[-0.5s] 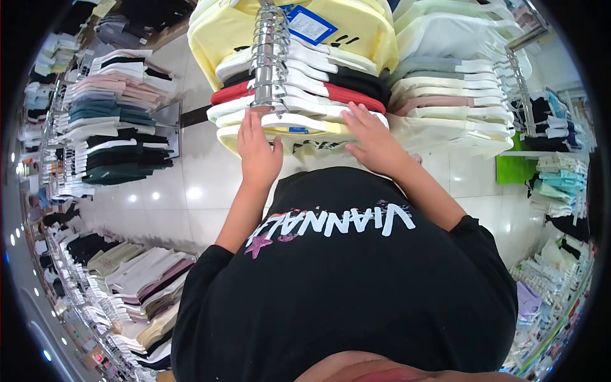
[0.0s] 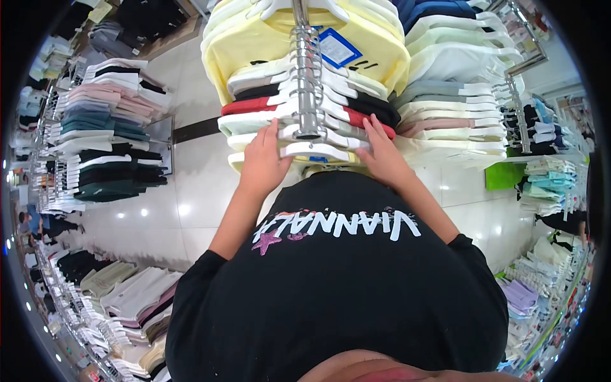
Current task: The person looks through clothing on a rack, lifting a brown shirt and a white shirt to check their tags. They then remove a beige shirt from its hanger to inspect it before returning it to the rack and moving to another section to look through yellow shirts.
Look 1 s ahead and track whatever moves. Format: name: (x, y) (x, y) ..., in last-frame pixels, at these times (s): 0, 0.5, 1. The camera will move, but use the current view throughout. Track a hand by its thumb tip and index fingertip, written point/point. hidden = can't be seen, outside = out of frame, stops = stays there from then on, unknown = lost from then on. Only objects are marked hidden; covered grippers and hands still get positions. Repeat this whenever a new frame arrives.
red shirt on white hanger: (307, 109) (297, 118) (300, 118)
left hand: (287, 154)/(273, 119) (259, 129)/(258, 121) (260, 128)/(260, 127)
right hand: (360, 149)/(368, 118) (359, 129)/(366, 112) (363, 128)/(364, 113)

